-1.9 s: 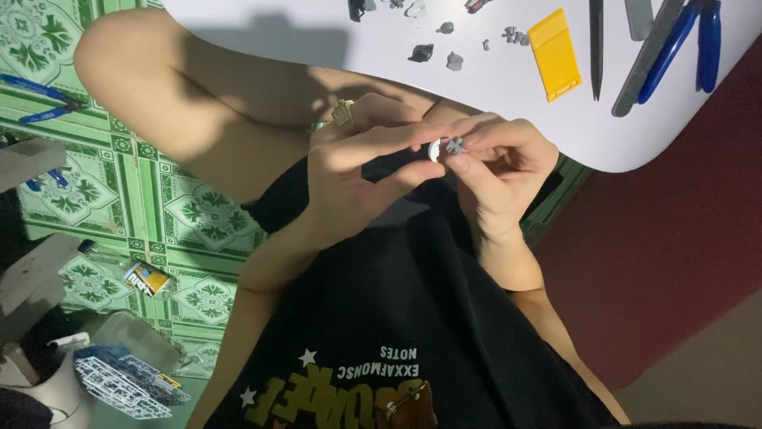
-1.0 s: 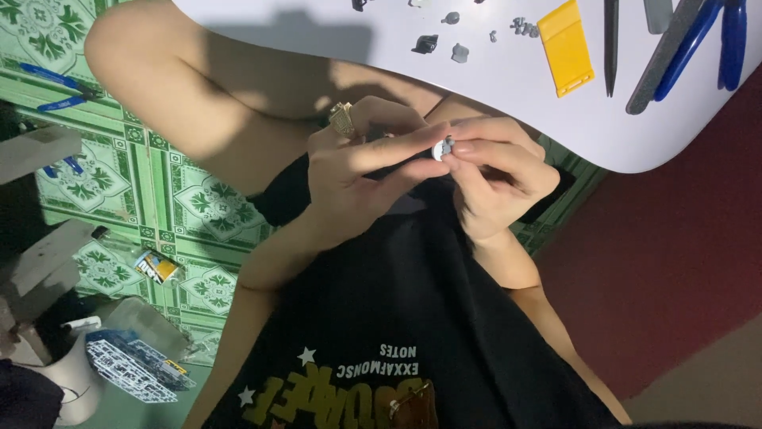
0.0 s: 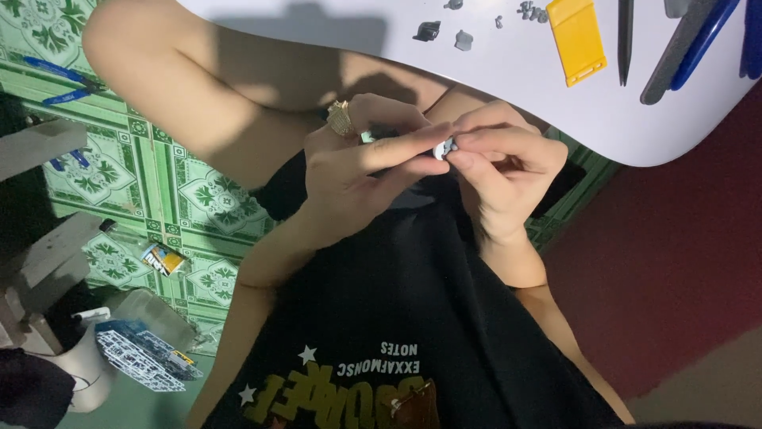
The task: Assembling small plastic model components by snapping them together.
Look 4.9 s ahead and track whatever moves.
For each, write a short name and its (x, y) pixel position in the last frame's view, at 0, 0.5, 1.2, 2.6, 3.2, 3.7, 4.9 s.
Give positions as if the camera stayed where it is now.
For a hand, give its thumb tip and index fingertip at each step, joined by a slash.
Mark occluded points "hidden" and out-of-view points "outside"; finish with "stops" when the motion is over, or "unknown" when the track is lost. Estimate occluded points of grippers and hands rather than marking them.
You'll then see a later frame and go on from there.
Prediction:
small black and white armor piece: (441, 150) (435, 154) (438, 149) (418, 128) (352, 38) (329, 1) outside
left hand: (443, 156)/(446, 127) (436, 160)/(440, 137) (429, 158)/(438, 131) (412, 130)/(416, 114) (352, 47)/(346, 29) (325, 5)/outside outside
right hand: (451, 147)/(458, 143) (446, 153)/(449, 150) (455, 147)/(457, 134) (418, 130)/(429, 120) (429, 84)/(428, 80) outside (453, 3)/outside

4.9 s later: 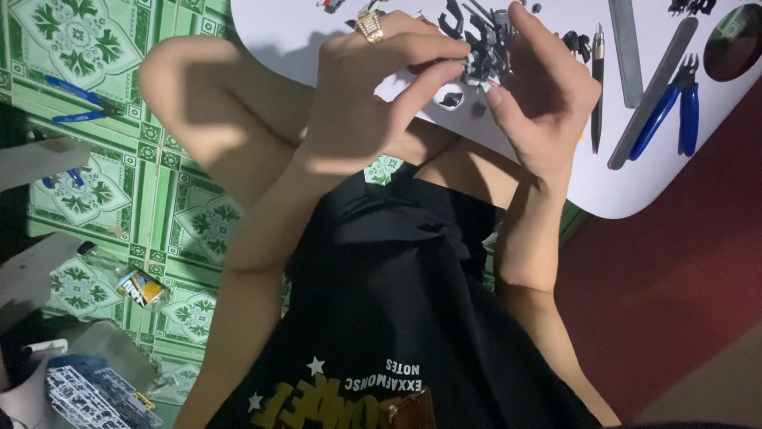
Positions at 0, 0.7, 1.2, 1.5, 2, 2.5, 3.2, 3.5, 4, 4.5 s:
small black and white armor piece: (462, 62) (465, 101) (465, 87) (462, 99) (458, 120) (454, 141) (469, 156) (467, 150) (462, 146) (467, 144)
black and white winged model torso: (486, 57) (492, 96) (485, 95) (486, 98) (488, 113) (490, 120) (495, 125) stops
left hand: (458, 62)/(466, 51) (467, 106)/(462, 96) (466, 87)/(450, 103) (470, 90)/(466, 97) (477, 105)/(468, 116) (448, 148)/(452, 138) (459, 160)/(464, 151) (459, 153)/(463, 147) (450, 147)/(459, 139) (455, 143)/(460, 138)
right hand: (489, 83)/(517, 14) (499, 119)/(516, 66) (485, 111)/(510, 74) (502, 105)/(505, 77) (504, 119)/(495, 94) (496, 141)/(528, 99) (486, 141)/(538, 113) (498, 142)/(515, 130) (486, 133)/(618, 81) (490, 144)/(561, 81)

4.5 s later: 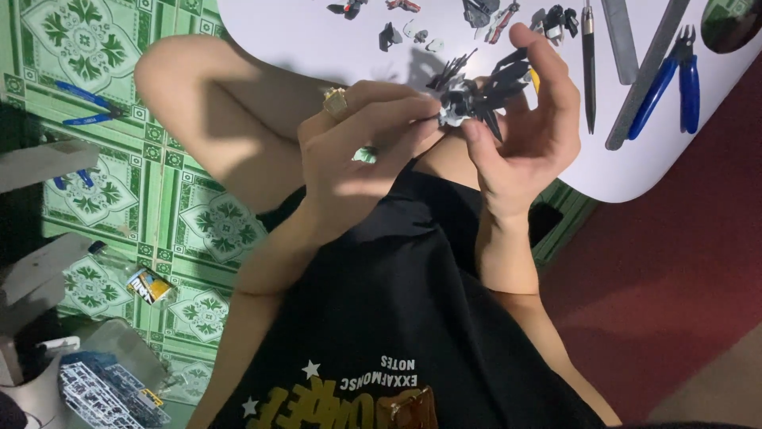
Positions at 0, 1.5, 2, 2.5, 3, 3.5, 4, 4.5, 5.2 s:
small black and white armor piece: (439, 114) hidden hidden hidden hidden hidden hidden (449, 142) (451, 145)
black and white winged model torso: (468, 100) (470, 100) (470, 99) (463, 107) (452, 123) (438, 125) (462, 109) (484, 126) (479, 131)
left hand: (428, 115)/(431, 108) (439, 113)/(453, 93) (430, 107)/(450, 94) (438, 121)/(447, 94) (453, 131)/(463, 89) (461, 106)/(474, 96) (470, 130)/(465, 97) (435, 129)/(449, 133) (441, 143)/(446, 131)
right hand: (468, 118)/(534, 47) (460, 127)/(491, 45) (459, 126)/(495, 43) (454, 130)/(517, 53) (469, 121)/(464, 57) (453, 112)/(435, 85) (466, 121)/(457, 71) (464, 149)/(563, 76) (459, 147)/(561, 102)

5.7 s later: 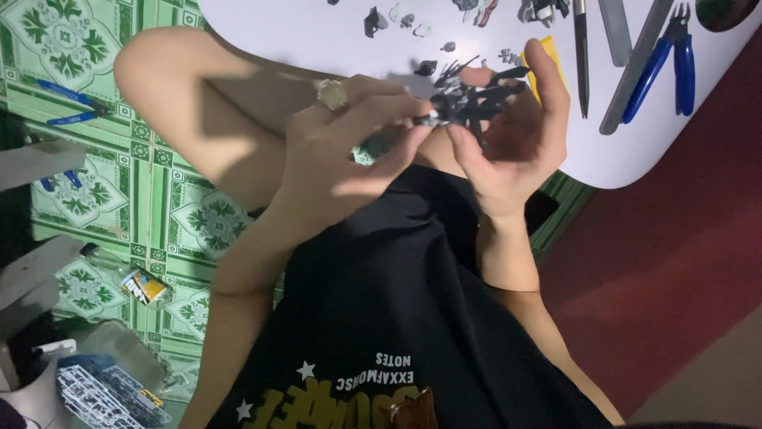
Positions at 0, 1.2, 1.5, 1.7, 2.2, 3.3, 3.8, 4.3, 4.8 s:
small black and white armor piece: (426, 119) (370, 151) (374, 166) (375, 165) (393, 147) (412, 127) (404, 123) (410, 119) (412, 124)
black and white winged model torso: (460, 102) (552, 75) stops
small gray armor plate: hidden (457, 77) (447, 93) (440, 104) (421, 136) (416, 119) stops
left hand: (420, 116)/(422, 109) (375, 161)/(369, 152) (380, 179)/(366, 162) (379, 178)/(366, 156) (399, 161)/(383, 133) (426, 161)/(403, 113) (414, 134)/(399, 107) (409, 126)/(407, 110) (411, 130)/(410, 109)
right hand: (453, 120)/(543, 52) (513, 109)/(541, 95) (453, 82)/(450, 73) (455, 89)/(448, 84) (435, 137)/(438, 122) (419, 121)/(424, 111) (424, 124)/(431, 116) stops

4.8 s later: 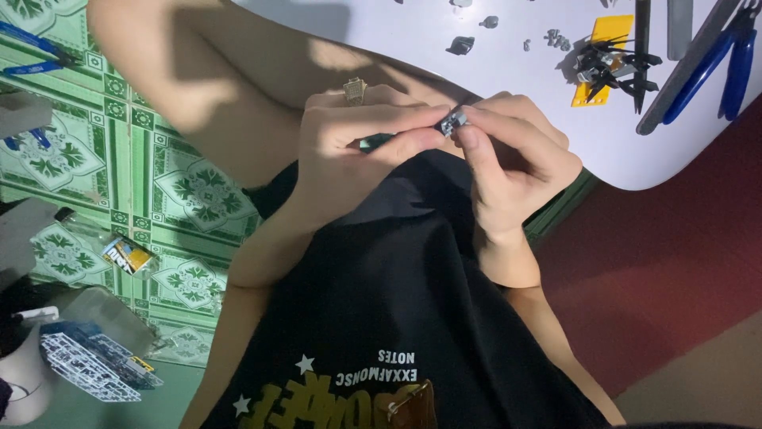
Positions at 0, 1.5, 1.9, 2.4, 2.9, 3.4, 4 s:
small black and white armor piece: (448, 124) (446, 124) (447, 122) (454, 133) (453, 118) (518, 114) (593, 141)
left hand: (445, 132)/(449, 108) (431, 124)/(443, 110) (430, 123)/(443, 105) (424, 142)/(444, 122) (433, 126)/(450, 104) (505, 117)/(524, 102) (577, 117)/(596, 84)
right hand: (464, 122)/(465, 113) (459, 127)/(458, 119) (448, 118)/(452, 107) (458, 133)/(454, 120) (462, 123)/(455, 111) (532, 114)/(503, 113) (594, 145)/(594, 137)

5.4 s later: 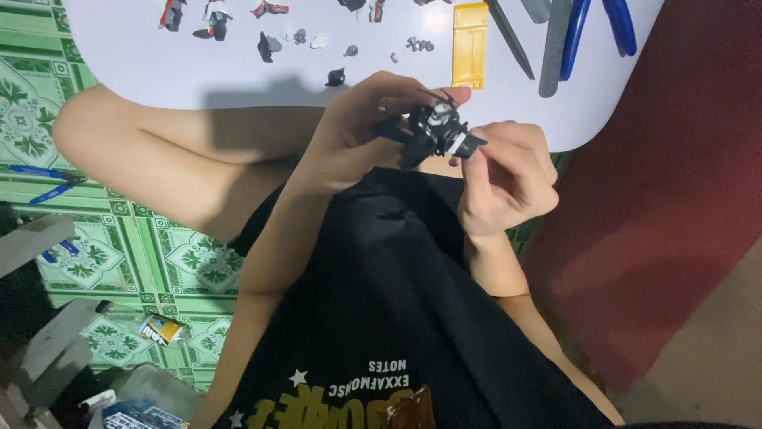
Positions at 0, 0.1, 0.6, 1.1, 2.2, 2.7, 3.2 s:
small black and white armor piece: (467, 145) (468, 150) (477, 174) (486, 167) (467, 138) (454, 130) (433, 122)
black and white winged model torso: (431, 129) (435, 132) (447, 164) (450, 157) (434, 128) (425, 125) (404, 121)
left hand: (416, 145)/(427, 101) (417, 150)/(426, 109) (420, 169)/(438, 145) (423, 169)/(439, 138) (418, 137)/(425, 105) (406, 126)/(403, 111) (380, 124)/(383, 109)
right hand: (475, 140)/(478, 136) (477, 146)/(481, 141) (480, 169)/(484, 156) (490, 176)/(482, 150) (463, 138)/(476, 162) (454, 133)/(456, 153) (442, 123)/(444, 112)

